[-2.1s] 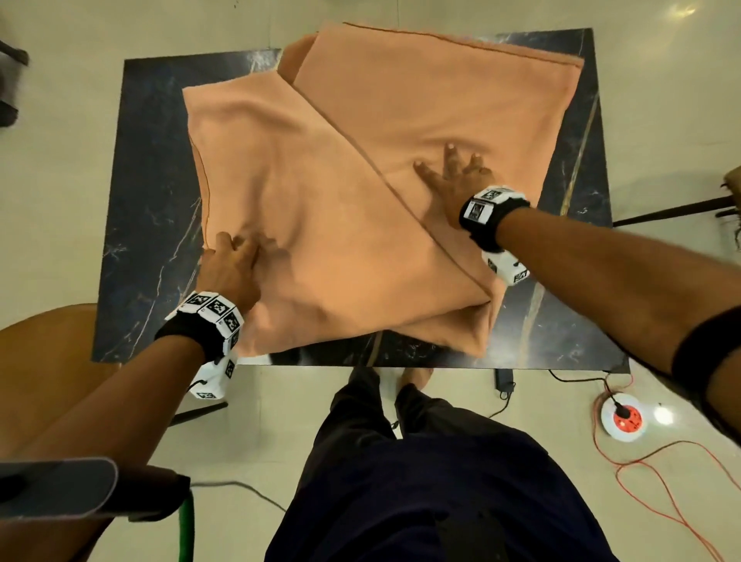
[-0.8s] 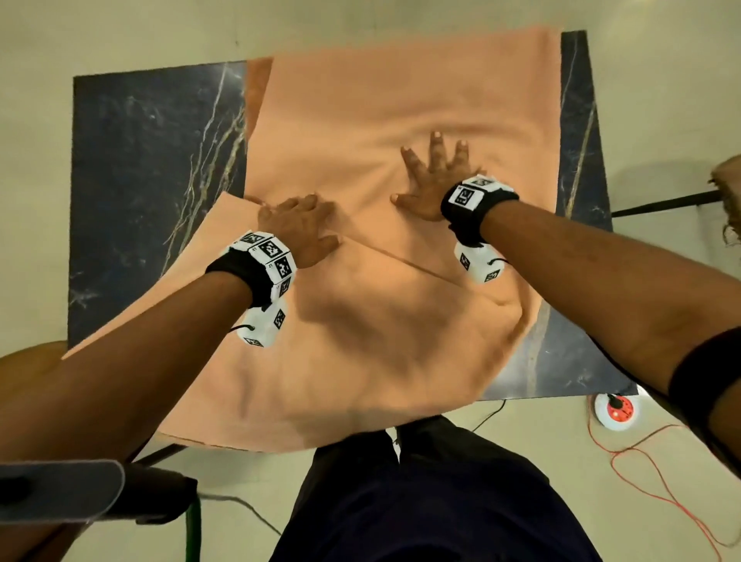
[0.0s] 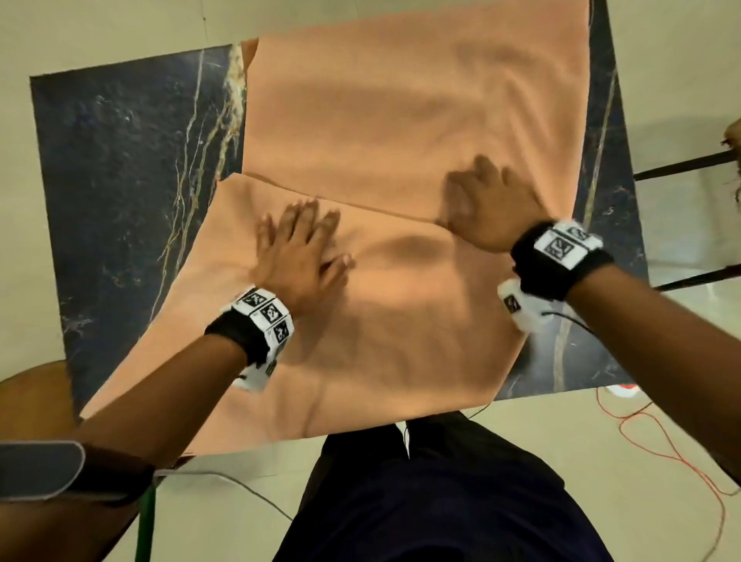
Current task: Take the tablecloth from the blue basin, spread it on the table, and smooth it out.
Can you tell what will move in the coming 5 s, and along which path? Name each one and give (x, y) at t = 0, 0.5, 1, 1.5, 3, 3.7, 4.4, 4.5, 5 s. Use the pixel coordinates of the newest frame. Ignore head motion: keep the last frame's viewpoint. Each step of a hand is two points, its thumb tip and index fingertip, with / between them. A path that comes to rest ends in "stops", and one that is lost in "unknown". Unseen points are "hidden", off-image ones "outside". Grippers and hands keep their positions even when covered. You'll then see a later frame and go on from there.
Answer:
orange tablecloth: (382, 232) (402, 230) (426, 243) (455, 242) (476, 288) (390, 289) (313, 273) (319, 260) (331, 242)
left hand: (346, 254)/(334, 213) (351, 311)/(324, 257) (379, 360)/(344, 332) (419, 415)/(401, 384) (374, 406)/(383, 348) (260, 386)/(278, 340) (265, 328)/(257, 291) (277, 288)/(268, 245) (294, 193)/(257, 150)
right hand: (442, 218)/(452, 177) (473, 203)/(483, 160) (481, 301)/(475, 256) (534, 355)/(531, 318) outside (432, 379)/(450, 313) (399, 279)/(388, 246) (373, 249)/(354, 215) (459, 99)/(461, 95)

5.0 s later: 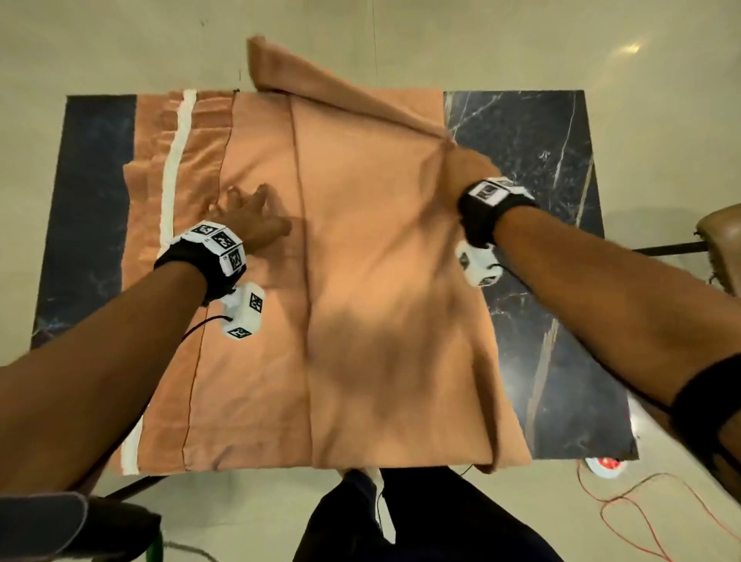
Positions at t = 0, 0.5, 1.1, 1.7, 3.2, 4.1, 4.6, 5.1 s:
orange tablecloth: (318, 278) (351, 279) (365, 268) (347, 255) (393, 290) (387, 280) (384, 294) (371, 301)
left hand: (290, 228)/(262, 185) (303, 202)/(284, 157) (323, 154)/(303, 112) (402, 304)/(406, 253) (391, 396)/(396, 321) (393, 406)/(400, 328) (333, 429)/(330, 375) (174, 476)/(150, 458)
right hand: (451, 165)/(454, 162) (509, 167)/(523, 119) (603, 135)/(621, 121) (607, 336)/(615, 314) (551, 417)/(558, 370) (620, 404)/(619, 377) (485, 413)/(477, 393) (247, 461)/(238, 440)

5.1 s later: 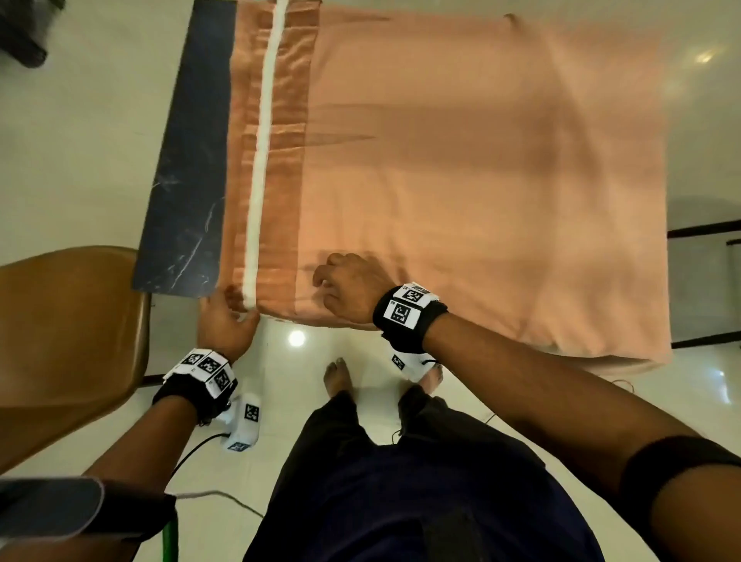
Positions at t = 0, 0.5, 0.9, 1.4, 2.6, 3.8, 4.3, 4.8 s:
orange tablecloth: (446, 180) (386, 195) (408, 186) (399, 183) (390, 189) (421, 172) (420, 171) (425, 151)
left hand: (258, 311)/(240, 294) (264, 306)/(282, 286) (277, 310)/(286, 267) (277, 298)/(278, 258) (230, 289)/(234, 275) (413, 127)/(405, 100) (454, 94)/(439, 57) (490, 174)/(495, 133)
right hand: (326, 296)/(317, 283) (265, 255)/(269, 272) (395, 243)/(384, 237) (447, 240)/(456, 218) (409, 250)/(420, 239) (462, 87)/(452, 68) (645, 68)/(678, 44) (541, 185)/(578, 133)

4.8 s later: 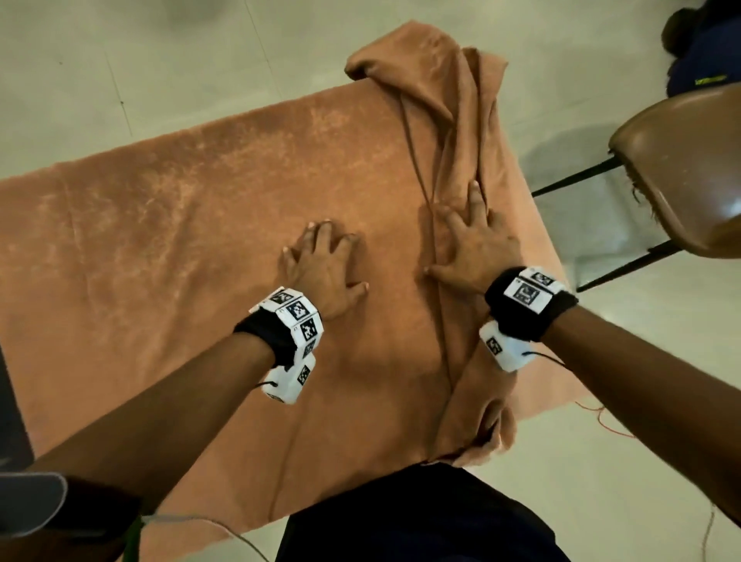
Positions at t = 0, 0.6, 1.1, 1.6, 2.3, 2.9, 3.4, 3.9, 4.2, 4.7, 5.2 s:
orange tablecloth: (289, 290) (306, 299) (283, 321) (247, 355) (177, 393) (293, 337) (283, 314) (302, 285) (301, 285) (320, 287) (300, 297)
left hand: (369, 285)/(355, 234) (425, 425)/(420, 330) (354, 423)/(344, 389) (171, 453)/(172, 427) (238, 459)/(221, 400) (259, 369)/(241, 355) (297, 262)/(289, 216) (290, 235)/(267, 169) (289, 237)/(265, 165) (242, 213)/(208, 145) (200, 204)/(165, 156)
right hand: (424, 275)/(437, 205) (568, 357)/(569, 305) (525, 367)/(515, 327) (351, 407)/(349, 377) (353, 421)/(309, 390) (537, 327)/(539, 279) (395, 222)/(379, 179) (504, 102)/(523, 92) (404, 181)/(415, 135) (491, 52)/(506, 33) (385, 135)/(391, 92)

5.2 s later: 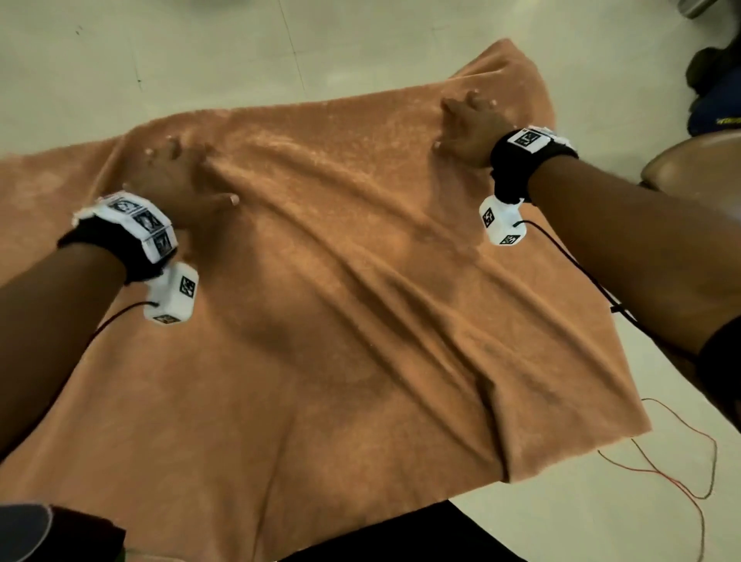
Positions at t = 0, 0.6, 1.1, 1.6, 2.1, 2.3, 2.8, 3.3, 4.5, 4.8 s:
orange tablecloth: (330, 307) (318, 322) (272, 341) (229, 349) (223, 345) (223, 347) (212, 349) (256, 343) (246, 349) (225, 340)
left hand: (237, 200)/(204, 145) (103, 347)/(66, 333) (27, 293)/outside outside (8, 214)/outside outside (46, 437)/outside (84, 550)/(7, 541) (61, 286)/(14, 235) (19, 217)/outside
right hand: (438, 145)/(447, 102) (233, 260)/(233, 204) (120, 236)/(141, 164) (86, 197)/(115, 130) (86, 186)/(119, 125) (87, 178)/(127, 127) (20, 260)/(11, 197) (39, 525)/outside (77, 235)/(88, 173) (35, 219)/(55, 150)

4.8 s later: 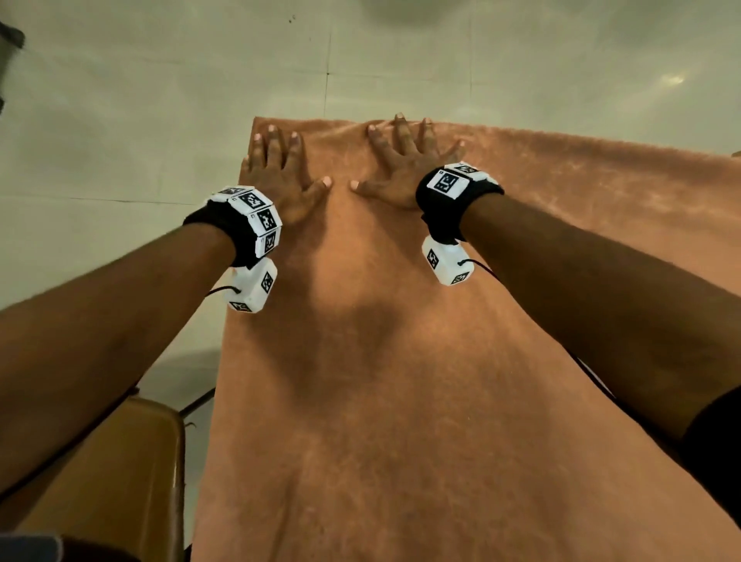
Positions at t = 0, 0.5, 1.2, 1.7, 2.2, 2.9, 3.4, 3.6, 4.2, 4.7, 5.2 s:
orange tablecloth: (463, 348) (475, 351) (610, 371) (683, 360) (694, 343) (687, 330) outside outside outside (731, 363) outside
left hand: (328, 178)/(291, 135) (314, 161)/(273, 117) (650, 274)/(642, 221) outside outside outside outside outside outside outside outside
right hand: (349, 185)/(371, 129) (350, 173)/(369, 121) outside outside outside outside outside outside outside outside outside

